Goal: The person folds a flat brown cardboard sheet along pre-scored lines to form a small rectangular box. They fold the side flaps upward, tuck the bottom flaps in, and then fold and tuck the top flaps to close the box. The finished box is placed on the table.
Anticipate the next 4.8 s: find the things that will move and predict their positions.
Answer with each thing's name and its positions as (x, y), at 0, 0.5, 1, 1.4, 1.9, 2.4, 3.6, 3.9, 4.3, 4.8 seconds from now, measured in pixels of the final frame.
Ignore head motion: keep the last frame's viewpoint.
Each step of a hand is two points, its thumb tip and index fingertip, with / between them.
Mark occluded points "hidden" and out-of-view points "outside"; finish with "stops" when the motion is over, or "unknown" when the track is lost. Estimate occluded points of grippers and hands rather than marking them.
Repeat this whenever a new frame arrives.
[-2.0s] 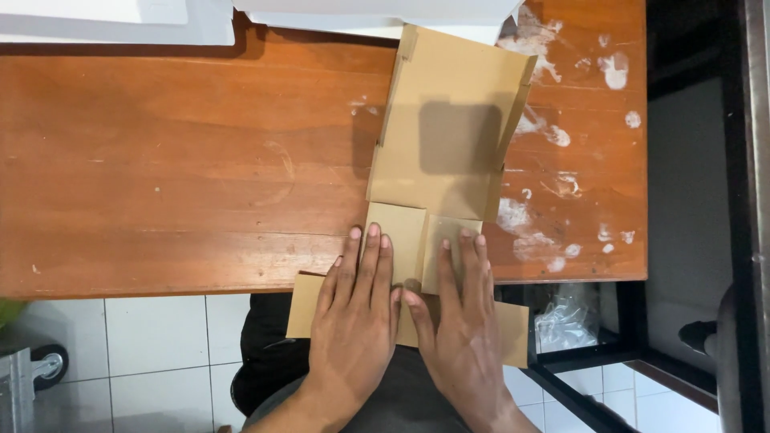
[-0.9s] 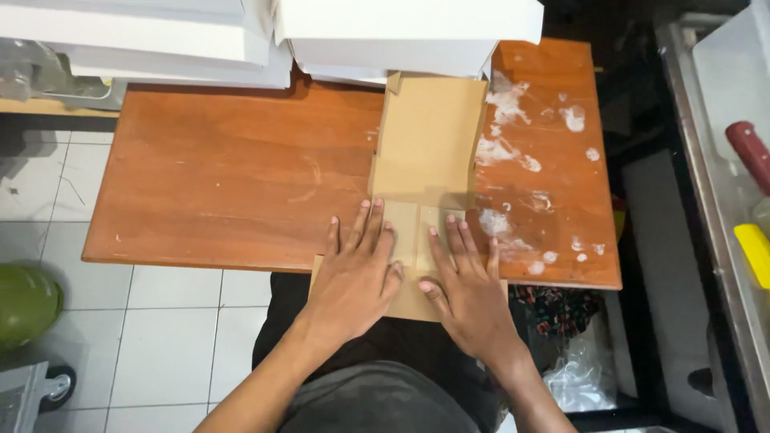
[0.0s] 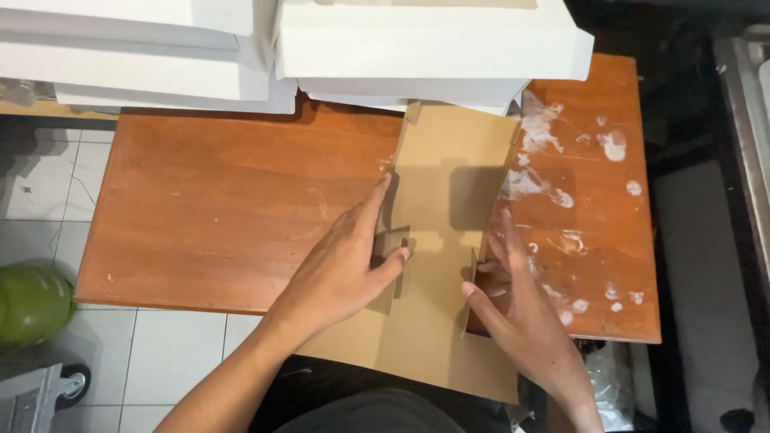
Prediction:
brown cardboard box blank: (433, 253) (434, 241) (428, 271) (427, 266) (422, 268) (421, 250) (413, 249) (414, 253) (406, 251) (394, 256)
left hand: (405, 252)/(387, 173) (376, 225)/(372, 178) (368, 288)/(368, 205) (376, 274)/(375, 208) (377, 255)/(386, 216) (361, 248)/(356, 206) (334, 240)/(348, 205) (350, 239)/(360, 210) (324, 222)/(344, 206) (332, 231)/(343, 204)
right hand: (464, 284)/(509, 211) (488, 258)/(503, 206) (484, 305)/(496, 245) (477, 288)/(494, 230) (471, 272)/(482, 241) (472, 279)/(489, 227) (500, 269)/(493, 228) (508, 265)/(492, 232) (509, 273)/(498, 244) (487, 273)/(476, 249)

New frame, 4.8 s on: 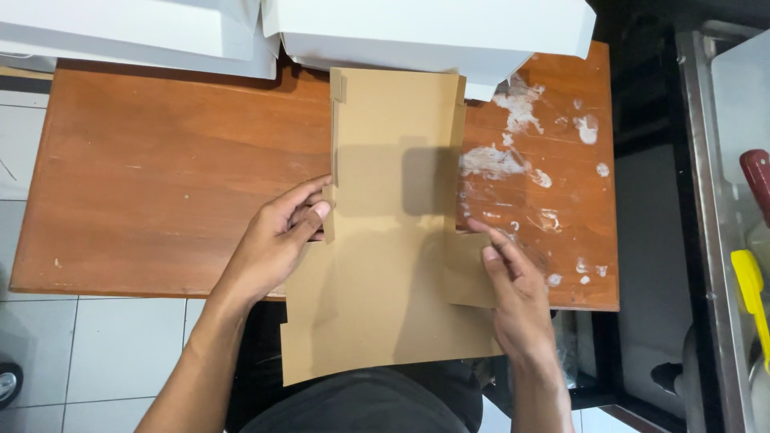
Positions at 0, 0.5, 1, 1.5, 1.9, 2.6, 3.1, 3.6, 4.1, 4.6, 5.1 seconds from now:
brown cardboard box blank: (391, 233) (386, 235) (387, 263) (402, 234) (413, 242) (414, 230) (405, 233) (389, 223) (388, 223) (393, 209) (393, 212)
left hand: (326, 208)/(335, 179) (323, 210)/(338, 183) (322, 244)/(334, 214) (340, 211)/(367, 165) (347, 215)/(385, 180) (341, 192)/(388, 161) (320, 204)/(374, 160) (328, 199)/(297, 110) (338, 190)/(341, 138) (336, 189)/(334, 135) (331, 193)/(332, 140)
right hand: (484, 248)/(471, 225) (470, 247)/(467, 220) (475, 238)/(474, 229) (469, 210)/(473, 189) (471, 204)/(476, 186) (480, 208)/(479, 155) (463, 209)/(460, 156) (460, 209)/(444, 167) (469, 190)/(442, 176) (469, 166)/(451, 206) (470, 158)/(448, 189)

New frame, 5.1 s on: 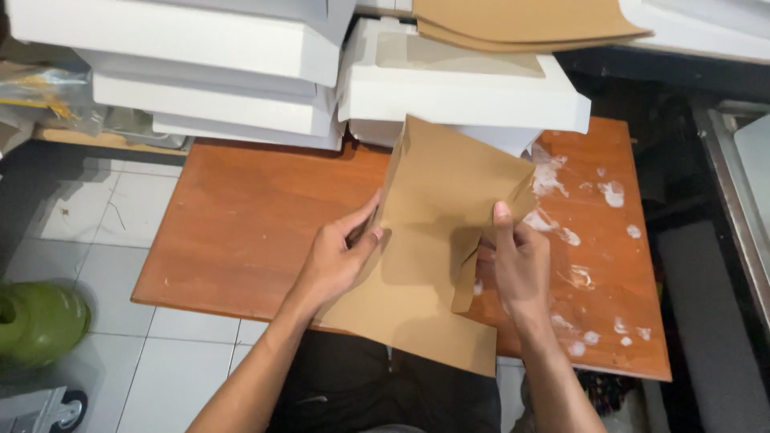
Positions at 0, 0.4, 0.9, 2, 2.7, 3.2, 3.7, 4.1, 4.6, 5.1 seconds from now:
brown cardboard box blank: (427, 247) (422, 242) (420, 240) (433, 242) (419, 249) (420, 259) (426, 262) (423, 265) (422, 269) (425, 260)
left hand: (377, 228)/(381, 188) (362, 242)/(375, 187) (376, 230)/(378, 190) (378, 232)/(378, 191) (362, 213)/(378, 198) (357, 227)/(380, 198) (361, 250)/(385, 202) (352, 244)/(381, 199) (365, 225)/(381, 218) (375, 201)/(388, 230)
right hand: (492, 203)/(475, 230) (499, 207)/(476, 231) (480, 199)/(459, 228) (500, 226)/(495, 215) (504, 227)/(486, 220) (490, 231)/(474, 215) (483, 271)/(480, 220) (470, 270)/(481, 222) (503, 233)/(481, 218) (510, 218)/(497, 263)

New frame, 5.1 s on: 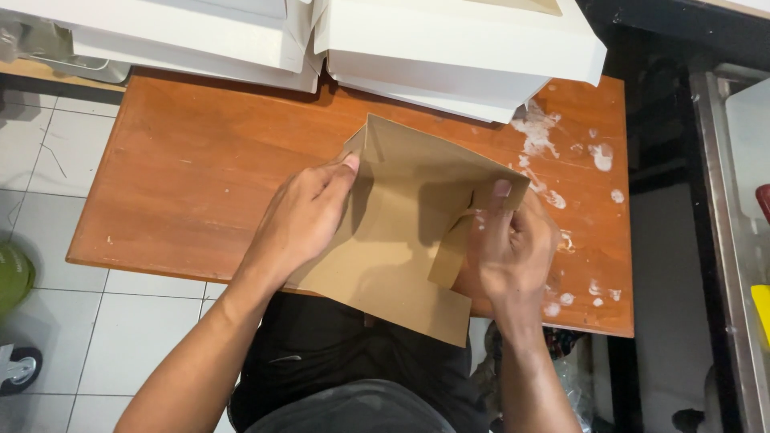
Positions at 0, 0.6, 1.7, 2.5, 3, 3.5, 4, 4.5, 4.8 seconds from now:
brown cardboard box blank: (408, 229) (400, 238) (390, 239) (392, 248) (399, 254) (394, 258) (398, 252) (432, 181) (425, 183)
left hand: (353, 160)/(367, 194) (340, 173)/(339, 209) (323, 189)/(350, 138) (336, 196)/(370, 151) (330, 202)/(366, 168) (352, 194)/(369, 173) (356, 186)/(375, 163) (378, 151)/(395, 112) (375, 154)/(395, 112)
right hand: (504, 186)/(484, 233) (499, 193)/(475, 221) (494, 199)/(470, 205) (488, 216)/(470, 212) (461, 274)/(475, 204) (442, 292)/(470, 209) (447, 282)/(479, 204) (494, 193)/(490, 141) (470, 212)/(486, 144)

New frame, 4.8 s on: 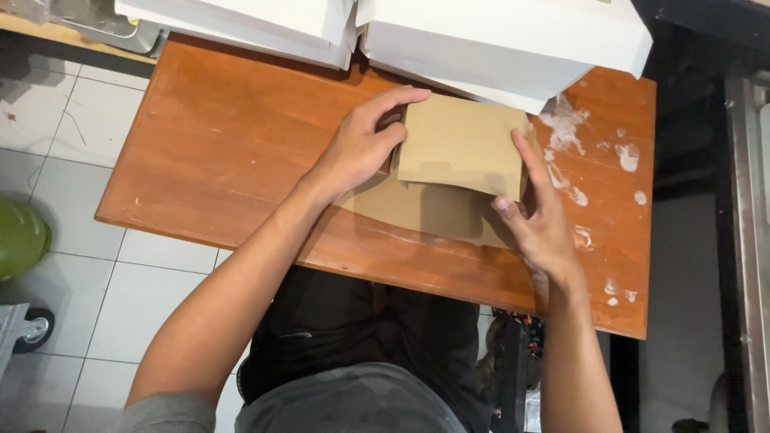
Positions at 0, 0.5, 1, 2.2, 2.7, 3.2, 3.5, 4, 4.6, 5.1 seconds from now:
brown cardboard box blank: (451, 166) (466, 166) (492, 164) (496, 168) (490, 168) (474, 168) (464, 165) (452, 170) (453, 171) (458, 159)
left hand: (404, 133)/(427, 93) (436, 118)/(448, 88) (451, 132)/(482, 97) (466, 201)/(505, 144) (470, 200)/(506, 138) (449, 134)/(477, 105) (403, 141)/(442, 83) (403, 157)/(413, 83) (415, 145)/(422, 94) (401, 105)/(412, 92)
right hand: (494, 198)/(516, 132) (497, 191)/(540, 125) (524, 194)/(567, 140) (547, 220)/(569, 181) (536, 206)/(535, 168) (502, 197)/(520, 158) (480, 205)/(514, 151) (520, 182)/(514, 135) (515, 157)/(556, 110) (500, 186)/(520, 150)

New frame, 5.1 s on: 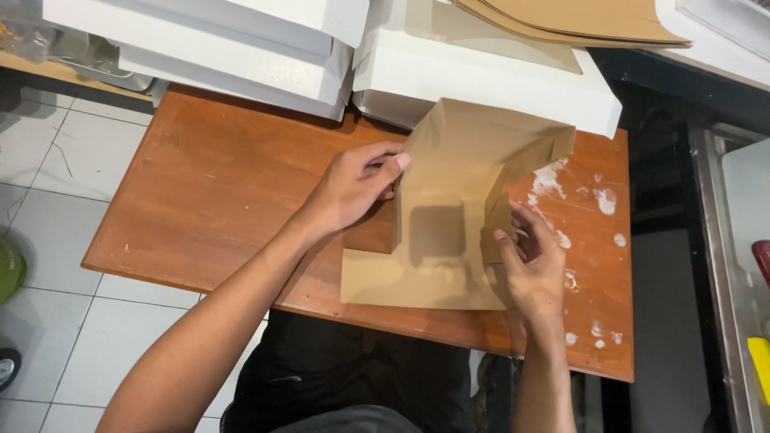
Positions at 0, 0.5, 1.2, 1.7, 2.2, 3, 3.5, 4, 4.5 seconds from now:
brown cardboard box blank: (455, 210) (454, 235) (464, 243) (451, 236) (435, 231) (445, 238) (454, 239) (451, 245) (446, 242)
left hand: (401, 163)/(411, 148) (410, 206)/(420, 177) (407, 228)/(427, 187) (415, 225)/(423, 195) (402, 206)/(428, 159) (394, 221)/(425, 192) (403, 223)/(420, 209) (388, 207)/(423, 219) (408, 201)/(423, 184)
right hand: (495, 235)/(513, 202) (498, 248)/(520, 215) (421, 260)/(428, 255) (405, 251)/(410, 249) (410, 272)/(411, 268) (410, 245)/(411, 244) (415, 257)/(424, 254) (404, 280)/(403, 301) (394, 277)/(391, 268)

